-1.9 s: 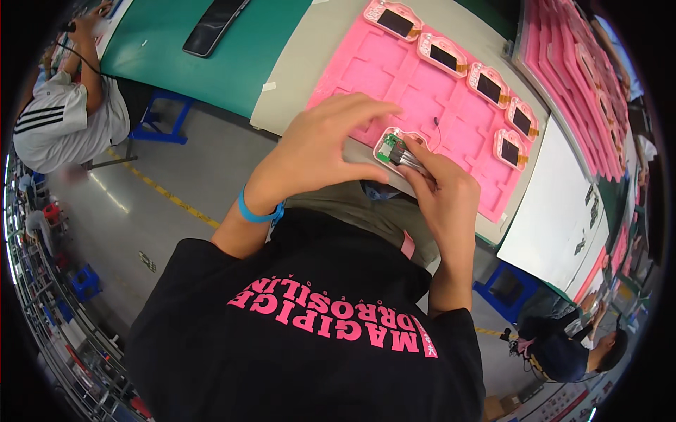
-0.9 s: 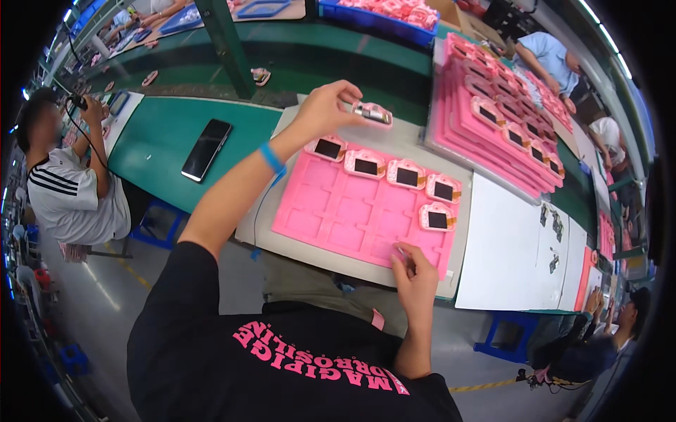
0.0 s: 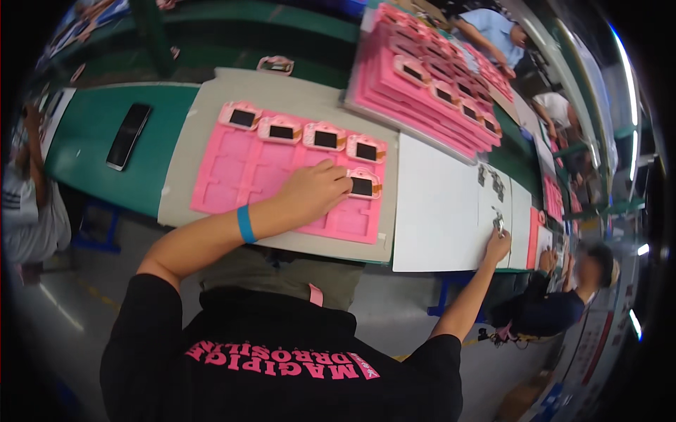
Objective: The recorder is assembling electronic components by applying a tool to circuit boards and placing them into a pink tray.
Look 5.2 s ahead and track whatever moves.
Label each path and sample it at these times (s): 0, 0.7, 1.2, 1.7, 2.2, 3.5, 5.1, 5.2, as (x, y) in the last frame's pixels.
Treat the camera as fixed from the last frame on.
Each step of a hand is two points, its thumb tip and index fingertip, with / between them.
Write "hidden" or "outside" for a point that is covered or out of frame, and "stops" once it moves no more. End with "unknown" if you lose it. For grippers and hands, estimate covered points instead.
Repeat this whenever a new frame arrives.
pink toy casing with screen: (361, 186) (291, 217) (291, 217) (303, 213) (303, 215) (295, 212) (289, 210) (289, 210)
green circuit board with battery: (497, 223) (289, 263) (259, 237) (306, 204) (309, 196) (282, 211) stops
metal tweezers: (500, 229) (431, 250) (315, 273) (327, 258) (313, 259) (301, 233) (300, 219) (300, 219)
left hand: (338, 197)/(339, 187) (287, 275)/(291, 271) (274, 240)/(277, 242) (309, 212)/(305, 204) (309, 211)/(308, 195) (288, 225)/(292, 222) (279, 230)/(286, 187) (280, 231)/(286, 189)
right hand: (496, 227)/(500, 228) (311, 282)/(316, 270) (302, 280)/(297, 268) (326, 259)/(311, 254) (313, 243)/(304, 256) (302, 248)/(298, 252) (297, 226)/(298, 197) (296, 226)/(297, 197)

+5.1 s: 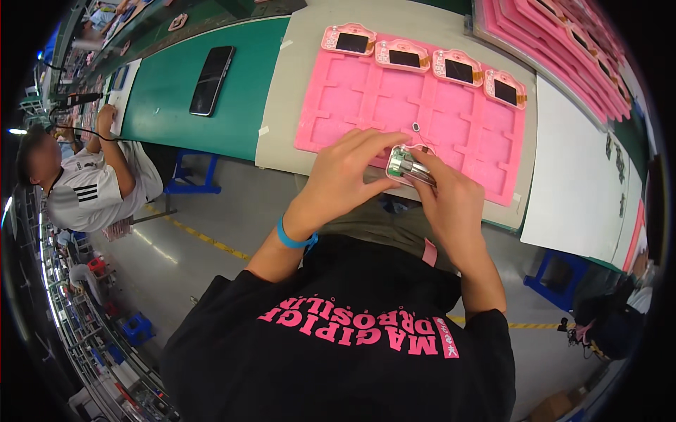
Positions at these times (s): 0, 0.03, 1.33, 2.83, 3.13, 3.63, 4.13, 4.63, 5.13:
pink toy casing with screen: (410, 166) (410, 165) outside stops
pink toy casing with screen: (457, 69) (457, 69) (452, 73) (399, 147) (399, 147) (409, 143) stops
green circuit board with battery: (408, 166) (408, 165) outside stops
green circuit board with battery: hidden hidden (608, 205) (372, 182) (364, 144) (393, 131) (418, 117) (417, 111) (407, 113)
metal tweezers: (419, 174) (420, 174) (607, 213) hidden (444, 215) (441, 202) (429, 198) (428, 192) (420, 188)
left hand: (395, 186)/(406, 137) (396, 186)/(405, 139) (454, 92)/(462, 84) (388, 184)/(405, 196) (381, 149)/(380, 157) (408, 143)/(396, 155) (424, 138)/(415, 130) (422, 134)/(417, 126) (413, 137)/(413, 123)
right hand: (415, 181)/(418, 149) (414, 181)/(417, 149) (603, 212)/(608, 209) (400, 242)/(404, 216) (429, 219)/(423, 204) (443, 203)/(423, 198) (431, 194)/(418, 195) (427, 183)/(417, 188) (420, 174)/(410, 178)

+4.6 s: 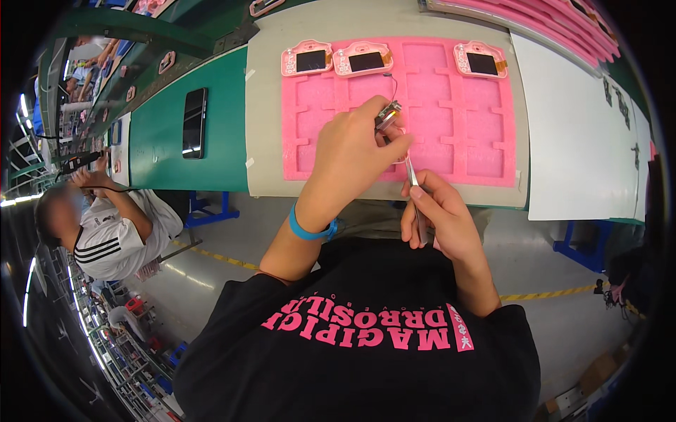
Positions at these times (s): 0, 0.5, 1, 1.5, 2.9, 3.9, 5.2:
pink toy casing with screen: (393, 146) (388, 147) (385, 149) (377, 155) (384, 161) (374, 160) (383, 156)
green circuit board with battery: (387, 115) (377, 120) (360, 134) (352, 167) (358, 158) (350, 183) (374, 164)
metal tweezers: (416, 197) (407, 195) (403, 171) (393, 178) (401, 182) (396, 183) (402, 165)
left hand: (398, 138)/(391, 131) (390, 143)/(387, 129) (378, 148)/(375, 138) (372, 171)/(380, 163) (386, 167)/(380, 145) (377, 181)/(380, 174) (358, 166)/(354, 121)
right hand: (413, 188)/(404, 195) (404, 180)/(395, 186) (403, 184)/(396, 193) (397, 195)/(385, 190) (406, 199)/(393, 199) (402, 204)/(393, 194) (397, 170)/(393, 145)

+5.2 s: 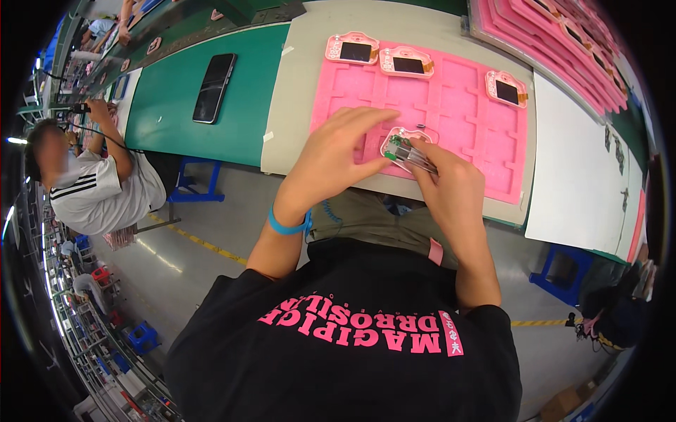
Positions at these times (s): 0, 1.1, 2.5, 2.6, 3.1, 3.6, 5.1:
pink toy casing with screen: (410, 150) (397, 35) outside outside hidden hidden hidden
pink toy casing with screen: (407, 63) (407, 63) (407, 63) (407, 63) (407, 63) (407, 63) (406, 130)
green circuit board with battery: (408, 151) (399, 32) outside hidden hidden hidden hidden
green circuit board with battery: hidden hidden (592, 163) (536, 188) (374, 206) (391, 235) (405, 102)
metal tweezers: (421, 164) (470, 174) (604, 188) (596, 187) (534, 184) (430, 184) (428, 182)
left hand: (382, 156)/(387, 112) (375, 54)/(370, 21) (406, 251)/(420, 231) (428, 246)/(443, 234) (392, 213)/(396, 221) (403, 245)/(395, 258) (406, 124)/(405, 112)
right hand: (416, 168)/(417, 143) (461, 176)/(463, 160) (594, 184)/(591, 180) (540, 215)/(536, 204) (424, 239)/(424, 218) (414, 186)/(404, 162) (422, 161)/(421, 170)

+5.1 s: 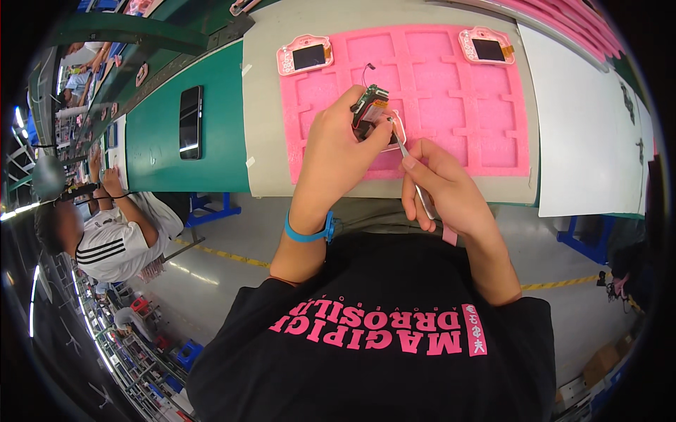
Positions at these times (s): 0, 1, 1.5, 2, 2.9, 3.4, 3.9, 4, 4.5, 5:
pink toy casing with screen: (382, 132) (365, 152) (365, 152) (368, 161) (346, 154) outside (269, 5) stops
pink toy casing with screen: (306, 56) (306, 56) (306, 56) (306, 56) (306, 56) (306, 56) (311, 66) (309, 68) (344, 166) (365, 162)
green circuit board with battery: (369, 110) (318, 173) (320, 175) (322, 196) (303, 177) outside (257, 9) stops
green circuit board with battery: hidden hidden hidden hidden hidden hidden (616, 160) (618, 161) (623, 155) (498, 191)
metal tweezers: (416, 181) (391, 172) (393, 178) (381, 160) (433, 137) (498, 186) (621, 183) (621, 180) (594, 194) (524, 220)
pink foam tray: (407, 102) (407, 102) (407, 102) (407, 102) (407, 102) (407, 102) (407, 102) (414, 119) (410, 151) (402, 114)
left hand: (383, 124)/(380, 111) (366, 171)/(373, 163) (374, 164)/(376, 158) (369, 140)/(379, 121) (349, 174)/(335, 121) outside (302, 97)/(307, 81) (301, 96)/(311, 82) (338, 195)/(345, 182) (354, 181)/(362, 177)
right hand: (407, 159)/(408, 169) (400, 190)/(406, 194) (398, 196)/(405, 199) (385, 173)/(366, 140) (409, 146)/(409, 105) (488, 191)/(487, 176) (616, 183)/(618, 179) (619, 177)/(622, 174) (620, 174)/(616, 167) (502, 218)/(504, 200)

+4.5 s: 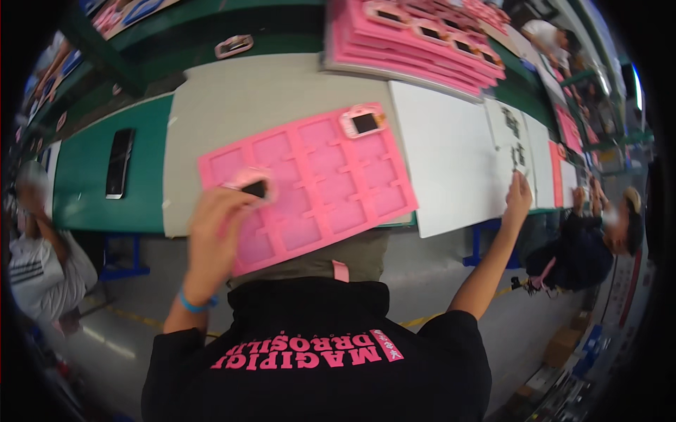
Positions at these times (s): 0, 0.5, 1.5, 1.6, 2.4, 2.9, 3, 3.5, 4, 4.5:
pink toy casing with screen: (251, 188) (265, 188) (290, 204) stops
green circuit board with battery: (517, 159) (386, 204) (282, 190) (284, 188) (286, 184) (273, 208) stops
metal tweezers: (488, 197) (415, 224) (332, 234) (333, 232) (312, 232) (306, 221) stops
pink foam tray: (308, 186) (303, 155) stops
left hand: (246, 215)/(252, 203) (260, 204)/(266, 200) (294, 199)/(289, 203) (297, 198)/(291, 200) (292, 198)/(290, 183) (282, 219)/(287, 204) (282, 220)/(288, 206) (284, 218)/(290, 212) stops
right hand: (515, 176)/(512, 173) (394, 227)/(394, 212) (334, 233)/(316, 235) (335, 231)/(317, 233) (312, 225)/(304, 235) (310, 234)/(307, 241) (310, 234)/(308, 240) (312, 235)/(312, 238) stops

